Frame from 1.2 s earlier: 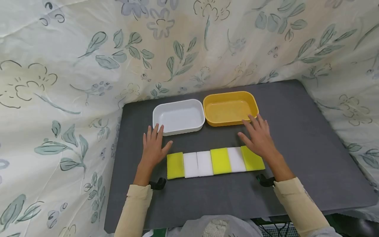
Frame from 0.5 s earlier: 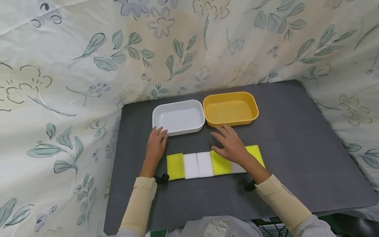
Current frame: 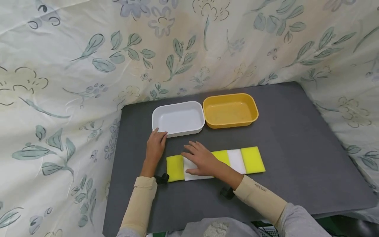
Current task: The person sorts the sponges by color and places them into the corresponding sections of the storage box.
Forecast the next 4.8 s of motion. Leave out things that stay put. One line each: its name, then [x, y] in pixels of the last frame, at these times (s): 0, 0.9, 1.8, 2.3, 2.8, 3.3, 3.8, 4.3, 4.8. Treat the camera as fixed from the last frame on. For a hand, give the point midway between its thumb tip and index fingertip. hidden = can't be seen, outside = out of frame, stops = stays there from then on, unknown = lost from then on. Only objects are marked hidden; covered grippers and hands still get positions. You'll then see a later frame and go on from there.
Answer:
yellow sponge: [175, 168] [174, 167] [179, 123] [176, 126] [173, 125] [166, 126] stops
yellow sponge: [221, 159] [221, 159] [221, 159] [221, 159] [221, 159] [221, 159] [221, 159] [221, 159] [216, 165]
right hand: [185, 164] [177, 169] [182, 125] [179, 129] [177, 128] [170, 128] [173, 126] [205, 148] [216, 169]

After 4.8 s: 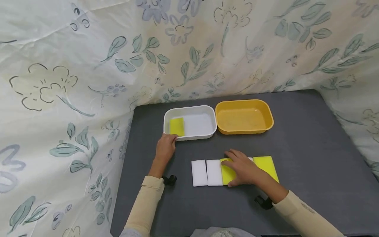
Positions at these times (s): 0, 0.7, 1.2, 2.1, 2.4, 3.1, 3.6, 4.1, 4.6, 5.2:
yellow sponge: [230, 172] [225, 154] [219, 139] [194, 123] [192, 126] stops
yellow sponge: [266, 168] [266, 168] [266, 168] [266, 168] [266, 168] [266, 168] [266, 168] [266, 168] [266, 168] [254, 176]
right hand: [226, 175] [223, 156] [217, 139] [194, 123] [192, 127] [188, 128] [188, 127] [205, 133] [235, 154] [255, 175]

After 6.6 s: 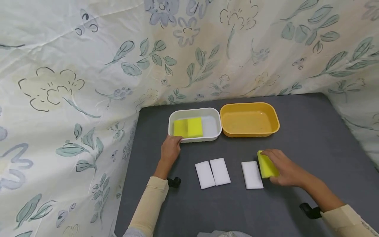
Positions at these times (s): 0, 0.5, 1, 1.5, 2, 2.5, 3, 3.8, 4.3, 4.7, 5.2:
yellow sponge: [268, 165] [239, 139] [219, 129] [211, 122] [208, 124] [208, 126] [209, 125] [214, 126] stops
left hand: [183, 139] [183, 139] [183, 139] [182, 137] [182, 138] [182, 138] [182, 137] [183, 139] [183, 139] [184, 138] [212, 168]
right hand: [267, 165] [239, 141] [218, 130] [209, 123] [207, 125] [207, 128] [210, 123] [272, 132] stops

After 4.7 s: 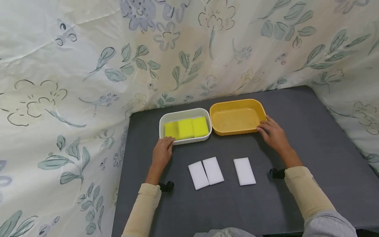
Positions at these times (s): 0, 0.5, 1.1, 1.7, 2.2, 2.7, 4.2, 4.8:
white sponge: [198, 175] [200, 176] [200, 175] [197, 171] [208, 148] [216, 126] [222, 123] [223, 124]
left hand: [175, 140] [204, 168] [204, 181] [200, 176] [211, 152] [219, 130] [226, 123] [225, 126]

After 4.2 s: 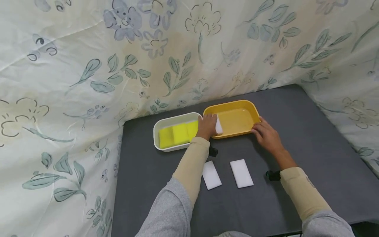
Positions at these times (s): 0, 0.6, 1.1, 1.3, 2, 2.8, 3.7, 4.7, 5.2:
white sponge: [211, 175] [211, 175] [211, 175] [211, 175] [213, 175] [213, 175] [220, 146] [227, 118] [231, 124]
left hand: [220, 125] [219, 128] [222, 126] [221, 127] [219, 175] [216, 179] [224, 148] [231, 119] [236, 124]

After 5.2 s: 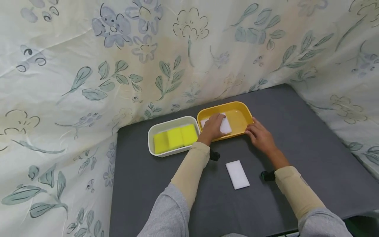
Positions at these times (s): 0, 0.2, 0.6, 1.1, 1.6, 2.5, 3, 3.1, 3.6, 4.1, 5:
white sponge: [237, 174] [237, 174] [237, 174] [237, 174] [237, 174] [236, 178] [235, 178] [235, 178] [235, 177] [234, 150] [231, 121]
left hand: [228, 124] [227, 125] [224, 126] [220, 126] [230, 140] [239, 184] [238, 183] [238, 183] [239, 181] [237, 155] [234, 124]

